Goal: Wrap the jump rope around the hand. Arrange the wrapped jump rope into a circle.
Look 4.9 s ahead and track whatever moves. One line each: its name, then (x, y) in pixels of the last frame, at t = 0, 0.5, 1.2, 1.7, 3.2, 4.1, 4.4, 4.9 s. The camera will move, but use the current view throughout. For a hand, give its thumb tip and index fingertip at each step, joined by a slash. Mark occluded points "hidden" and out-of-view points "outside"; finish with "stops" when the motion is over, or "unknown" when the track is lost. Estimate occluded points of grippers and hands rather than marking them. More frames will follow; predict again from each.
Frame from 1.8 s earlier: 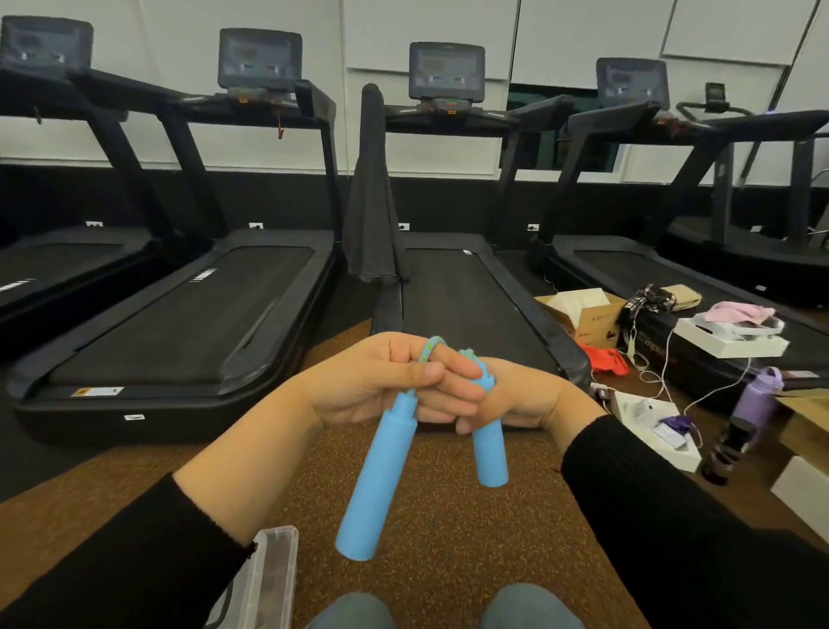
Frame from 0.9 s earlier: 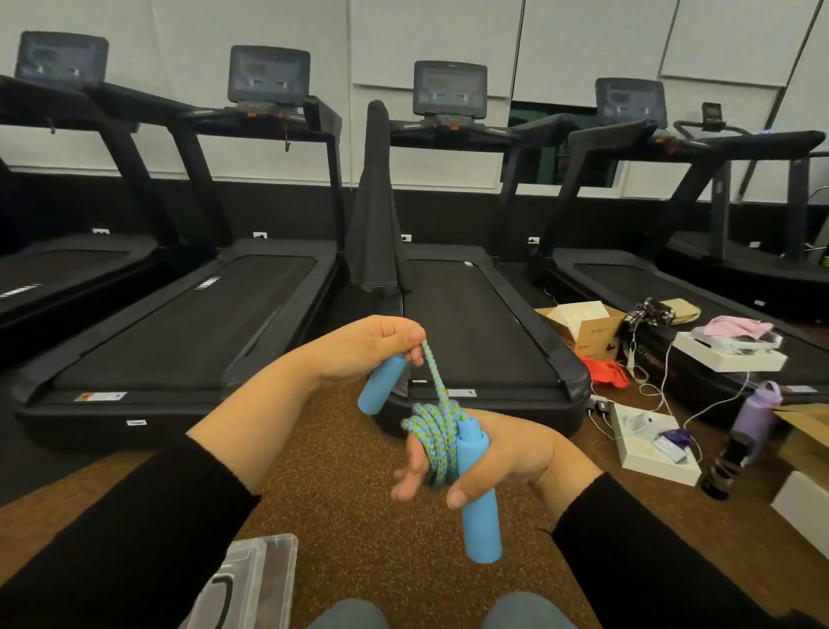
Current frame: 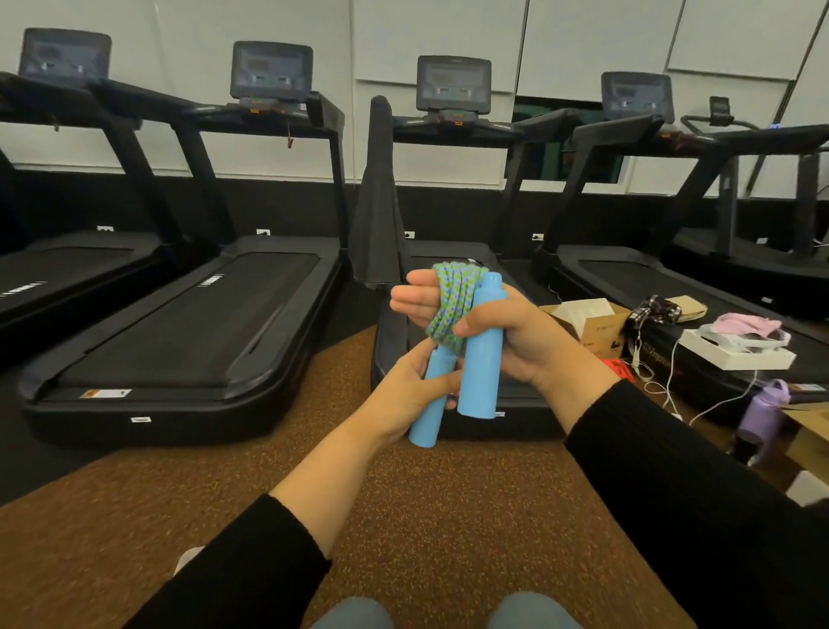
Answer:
green jump rope with blue handles: (460, 331) (461, 320) (477, 328) (469, 353) (453, 363) (460, 360) (472, 354) (459, 359)
left hand: (472, 375)/(471, 354) (478, 372)/(481, 348) (460, 378)/(459, 323) (415, 363)/(462, 322) (452, 343)/(466, 334) (466, 338)/(469, 335) (486, 347)/(488, 336) (445, 304)/(464, 317)
right hand: (452, 335)/(405, 283) (449, 316)/(412, 271) (470, 303)/(438, 283) (479, 333)/(429, 309) (452, 356)/(454, 337) (478, 327)/(470, 332) (495, 320)/(486, 325) (446, 338)/(454, 332)

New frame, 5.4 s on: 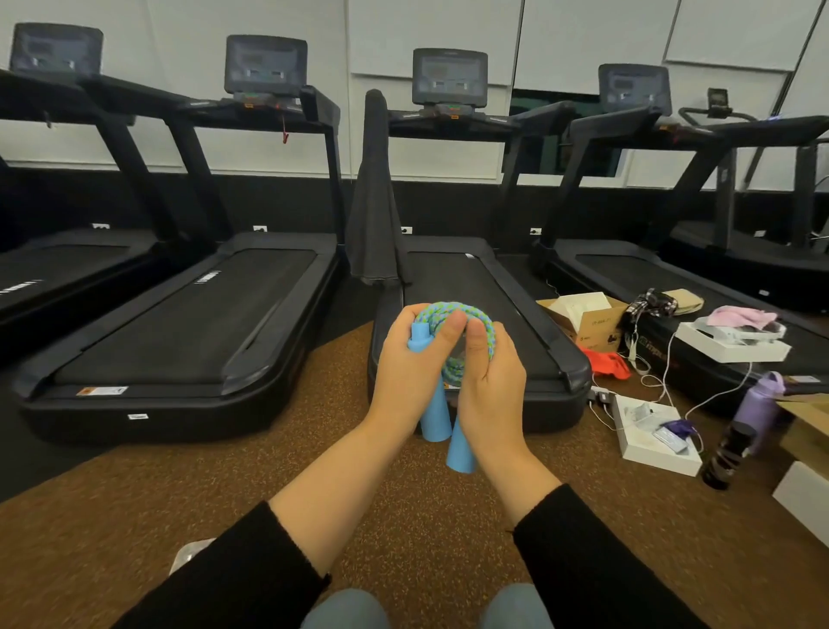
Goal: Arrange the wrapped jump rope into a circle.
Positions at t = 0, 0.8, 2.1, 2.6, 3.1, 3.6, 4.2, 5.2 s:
green jump rope with blue handles: (449, 357) (417, 327) (438, 360) (447, 358) (450, 335) (408, 353) (419, 364) (431, 390)
left hand: (457, 315)/(450, 312) (413, 320)/(444, 310) (436, 317)/(444, 317) (444, 328)/(449, 323) (503, 368)/(424, 318) (429, 344)/(434, 348) (430, 351)/(435, 350) (440, 381)/(409, 354)
right hand: (475, 321)/(457, 342) (392, 322)/(441, 274) (405, 402)/(393, 392) (426, 362)/(415, 352) (446, 351)/(456, 341) (415, 396)/(423, 357) (415, 370)/(456, 356) (414, 409)/(405, 385)

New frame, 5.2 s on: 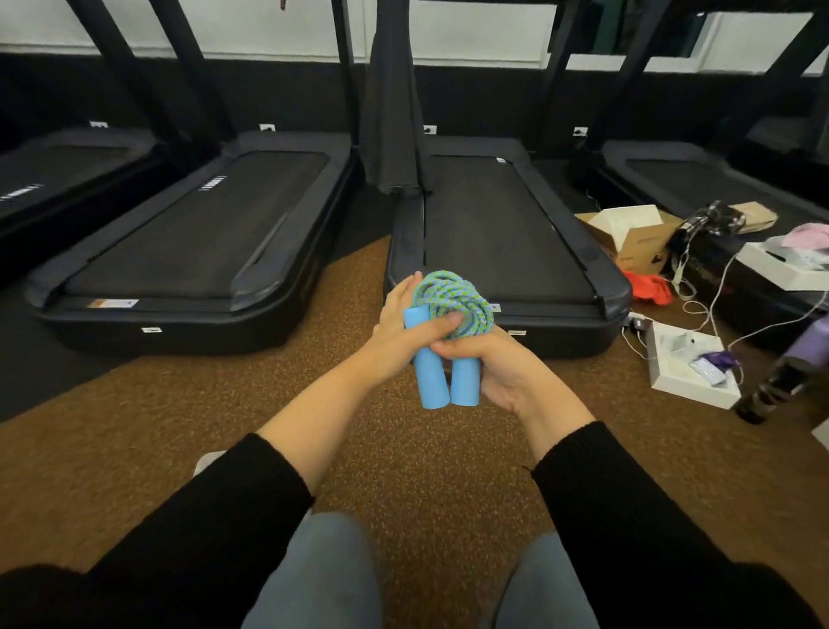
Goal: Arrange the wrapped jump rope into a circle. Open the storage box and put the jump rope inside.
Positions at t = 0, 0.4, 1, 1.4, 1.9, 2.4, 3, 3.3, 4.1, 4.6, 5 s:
green jump rope with blue handles: (451, 324) (434, 342) (398, 388) (352, 419) (315, 442) (301, 465) (324, 458) (386, 442) (499, 507) (512, 504) (459, 485)
clear plastic lid with black handle: (210, 462) (210, 462) (210, 462) (210, 462) (216, 481) (227, 490) (247, 476) (310, 445) (429, 511) (418, 505) (367, 470)
clear storage box with black latches: (284, 479) (284, 479) (284, 479) (284, 479) (284, 479) (231, 469) (260, 468) (325, 449) (444, 522) (443, 533) (443, 533)
left hand: (462, 315)/(426, 277) (432, 327)/(431, 317) (340, 365)/(347, 374) (270, 435)/(266, 436) (207, 516)/(163, 535) (211, 522)/(200, 546) (231, 508)/(226, 512) (296, 465)/(290, 463) (399, 528)/(394, 524) (380, 527)/(384, 522) (328, 490)/(337, 484)
right hand: (428, 349)/(418, 317) (413, 364)/(407, 336) (384, 410)/(384, 388) (339, 434)/(343, 421) (307, 460)/(312, 451) (291, 479)/(297, 473) (313, 470)/(320, 463) (376, 455)/(380, 450) (484, 519)/(486, 513) (496, 510)/(503, 506) (444, 495)/(450, 486)

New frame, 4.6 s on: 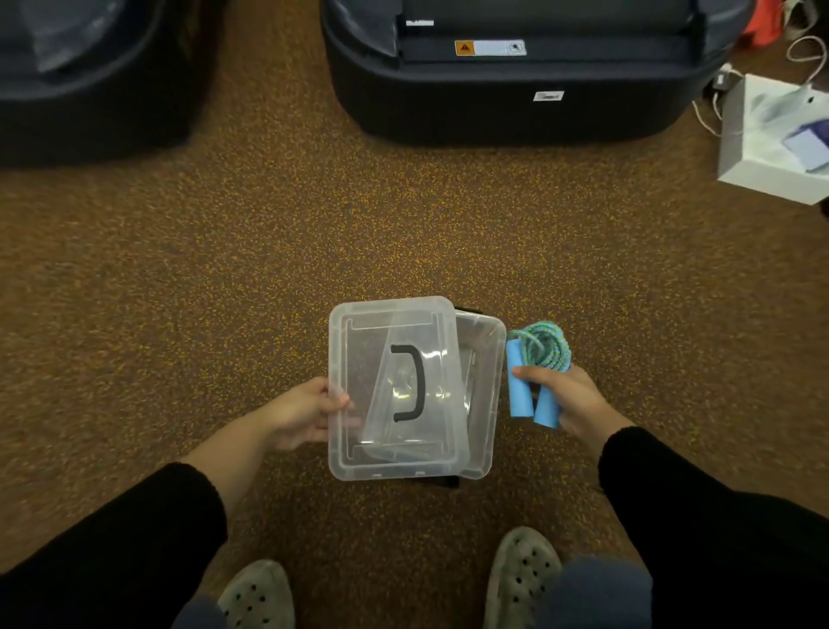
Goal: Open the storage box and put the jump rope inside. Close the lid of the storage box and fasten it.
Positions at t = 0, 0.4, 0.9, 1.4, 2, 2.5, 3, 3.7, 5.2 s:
green jump rope with blue handles: (538, 363) (455, 342) (414, 372) (412, 368) stops
clear plastic lid with black handle: (398, 388) (314, 344) (290, 358) (310, 359) (356, 346) (423, 373) (441, 385) (434, 391) (417, 372)
clear storage box with black latches: (438, 396) (438, 396) (438, 396) (438, 396) (438, 396) (438, 396) (438, 396) (438, 396) (417, 377)
left hand: (348, 401)/(354, 392) (264, 360)/(278, 350) (242, 368)/(255, 357) (261, 363)/(273, 354) (309, 347)/(318, 337) (374, 347)/(372, 347) (387, 362)/(375, 342) (343, 407)/(383, 442) (323, 322)/(351, 346)
right hand: (511, 369)/(519, 360) (436, 355)/(445, 341) (404, 387)/(415, 384) (401, 374)/(419, 377) (452, 338)/(447, 328) (476, 353)/(488, 346) (497, 369)/(510, 362) (457, 307)/(485, 277) (483, 350)/(477, 364)

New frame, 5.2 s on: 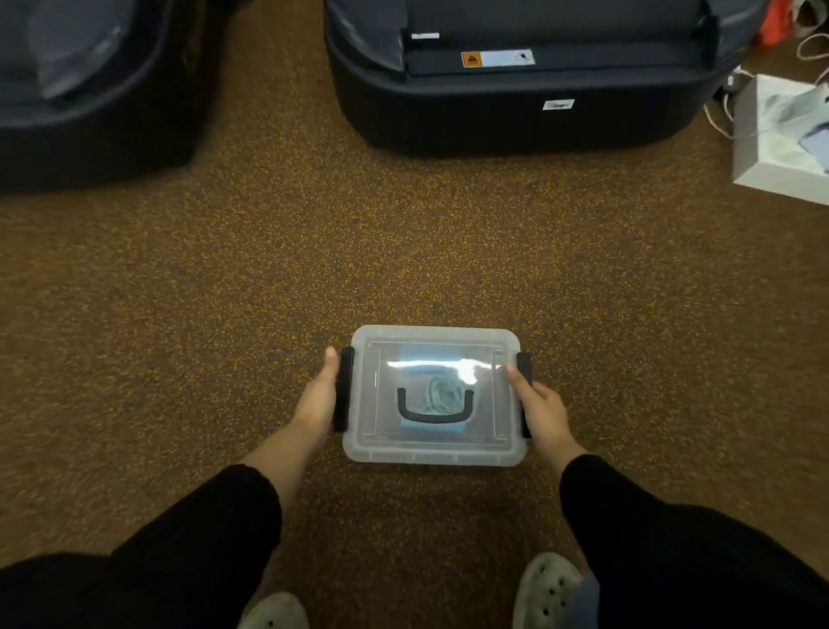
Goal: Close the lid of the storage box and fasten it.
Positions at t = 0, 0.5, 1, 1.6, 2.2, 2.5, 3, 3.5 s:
clear plastic lid with black handle: (435, 396) (431, 411) (432, 413) (432, 411) (436, 327) (445, 272) (449, 264) (450, 264)
clear storage box with black latches: (435, 401) (431, 415) (432, 417) (432, 416) (436, 334) (445, 280) (450, 272) (450, 272)
left hand: (336, 346)/(366, 369) (340, 373)/(367, 390) (331, 386)/(337, 408) (329, 386)/(333, 404) (335, 287)/(348, 319) (354, 226)/(368, 267) (373, 221)/(374, 257) (375, 225)/(366, 254)
right hand: (503, 371)/(497, 386) (525, 365)/(499, 386) (530, 375)/(506, 391) (528, 371)/(506, 385) (524, 294)/(508, 304) (530, 247)/(517, 255) (525, 237)/(519, 248) (525, 236)/(521, 249)

